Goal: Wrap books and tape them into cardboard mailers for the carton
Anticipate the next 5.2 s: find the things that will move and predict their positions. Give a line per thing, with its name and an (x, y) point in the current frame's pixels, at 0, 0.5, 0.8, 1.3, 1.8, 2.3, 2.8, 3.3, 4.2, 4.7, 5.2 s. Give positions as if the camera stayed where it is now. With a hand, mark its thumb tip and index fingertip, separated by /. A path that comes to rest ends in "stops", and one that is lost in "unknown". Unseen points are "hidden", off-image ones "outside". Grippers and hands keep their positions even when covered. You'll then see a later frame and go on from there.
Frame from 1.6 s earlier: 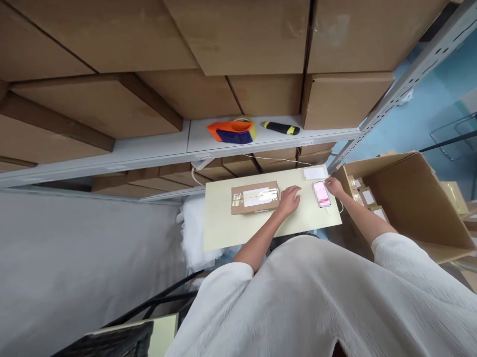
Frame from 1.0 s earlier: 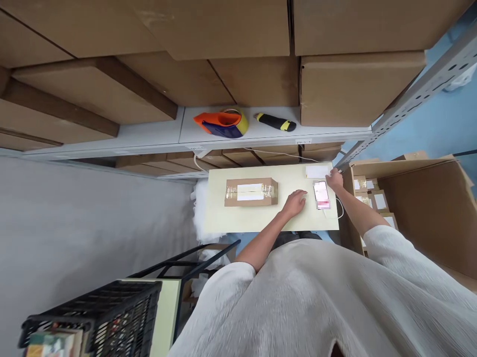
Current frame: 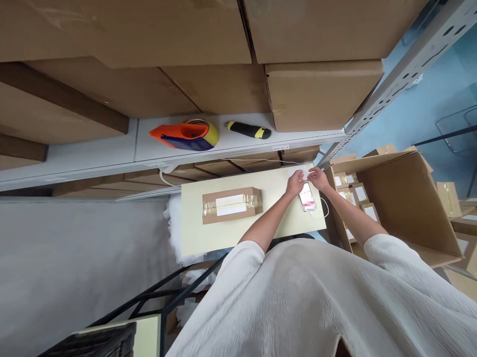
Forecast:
small taped cardboard mailer box: (232, 205) (232, 205) (232, 205) (232, 205) (232, 205) (232, 205) (232, 205) (232, 205) (230, 208) (232, 208) (244, 207)
white shipping label: (306, 174) (303, 172) (302, 174) (291, 172) (266, 185) (235, 199) (227, 205) (230, 207) (227, 208) (230, 209) (243, 208)
left hand: (304, 181)/(304, 172) (300, 179)/(301, 171) (295, 178)/(298, 171) (272, 177)/(273, 171) (262, 184)/(256, 176) (217, 194)/(216, 187) (215, 207)/(212, 202) (219, 210)/(219, 202) (226, 222)/(229, 203) (219, 218)/(213, 202) (233, 220)/(224, 200)
right hand: (308, 177)/(309, 172) (301, 178)/(304, 173) (307, 175)/(306, 175) (315, 181)/(312, 178) (283, 193)/(283, 180) (247, 195)/(252, 192) (240, 205)/(244, 199) (245, 206)/(246, 195) (230, 221)/(236, 200) (248, 214)/(260, 196) (261, 214)/(278, 197)

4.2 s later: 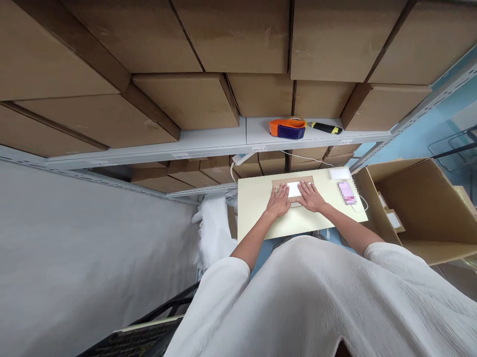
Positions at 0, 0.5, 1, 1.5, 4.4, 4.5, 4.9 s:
small taped cardboard mailer box: (293, 190) (293, 191) (310, 186) (380, 195) (374, 184) stops
white shipping label: (294, 188) (295, 190) (313, 185) (387, 195) (375, 185) stops
left hand: (291, 201)/(291, 187) (286, 198)/(277, 186) (303, 195)/(296, 179) (367, 201)/(364, 184) (368, 191)/(367, 187) (367, 191)/(367, 188) (370, 195)/(370, 191)
right hand: (295, 200)/(296, 185) (309, 195)/(314, 183) (325, 191)/(334, 181) (393, 205)/(402, 197) unknown

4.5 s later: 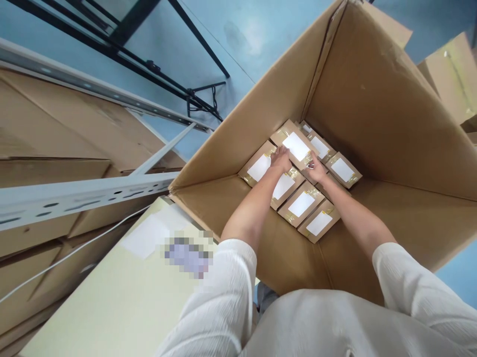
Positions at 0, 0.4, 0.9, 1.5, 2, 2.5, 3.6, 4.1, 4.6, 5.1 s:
left hand: (292, 160)/(292, 151) (297, 169)/(297, 158) (298, 183)/(299, 167) (299, 240)/(305, 214) outside/(197, 345) outside outside outside outside outside
right hand: (303, 168)/(309, 149) (302, 174)/(307, 157) (320, 180)/(323, 165) (324, 235)/(320, 218) (235, 338)/(223, 313) outside outside outside outside outside

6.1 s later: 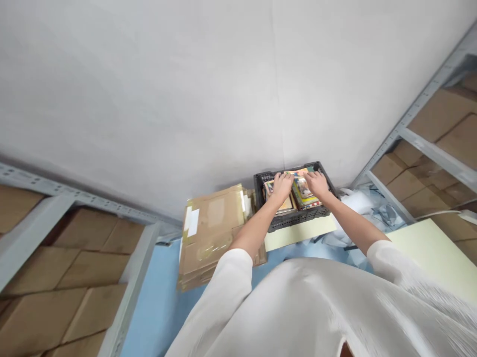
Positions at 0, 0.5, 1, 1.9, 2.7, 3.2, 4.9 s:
small pink book with blue picture: (296, 174) (386, 202) (433, 246) (428, 253) (423, 257) (424, 258) (422, 248)
right hand: (307, 180)/(304, 176) (399, 215)/(392, 208) (452, 261)/(439, 256) (443, 271)/(434, 267) (424, 266)/(420, 262) (425, 266)/(421, 261) (424, 257)/(422, 256)

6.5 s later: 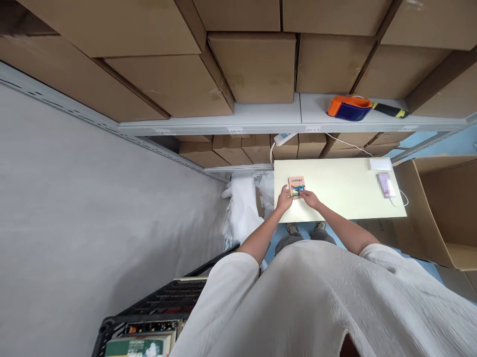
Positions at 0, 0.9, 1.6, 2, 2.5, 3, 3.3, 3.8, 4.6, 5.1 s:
small pink book with blue picture: (297, 186) (296, 186) (283, 172) stops
orange and blue tape dispenser: (350, 108) (350, 108) (350, 108) (350, 108) (350, 108) (350, 108) (347, 107) (358, 137) (369, 183) (371, 181)
right hand: (300, 192)/(297, 195) (309, 209)/(301, 199) (294, 194)/(288, 187) (292, 191)/(288, 185) (304, 193)/(300, 186) (348, 148)/(347, 132) (353, 116)/(351, 100) (361, 150)/(355, 144) (367, 190)/(366, 187) (366, 185)/(363, 184)

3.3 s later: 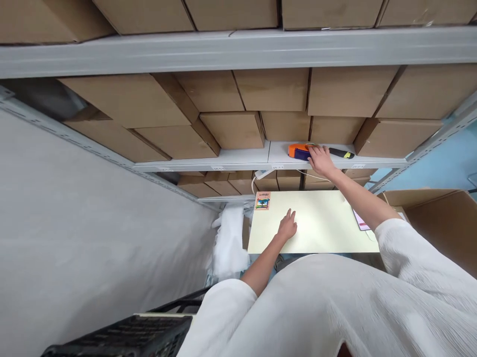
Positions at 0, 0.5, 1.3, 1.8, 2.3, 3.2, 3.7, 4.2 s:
orange and blue tape dispenser: (303, 152) (313, 174) (345, 216) (345, 214) (346, 214) (346, 214) hidden hidden
left hand: (294, 223)/(295, 212) (306, 230)/(306, 219) (310, 232)/(311, 224) (307, 230)/(307, 222) (279, 242)/(277, 232) (224, 274)/(220, 265) (223, 264)/(221, 261) unknown
right hand: (309, 158)/(307, 146) (318, 185)/(315, 179) (344, 222)/(344, 220) (340, 217)/(339, 217) (302, 219)/(300, 220) (231, 248)/(232, 248) (229, 243)/(230, 244) (238, 249)/(238, 248)

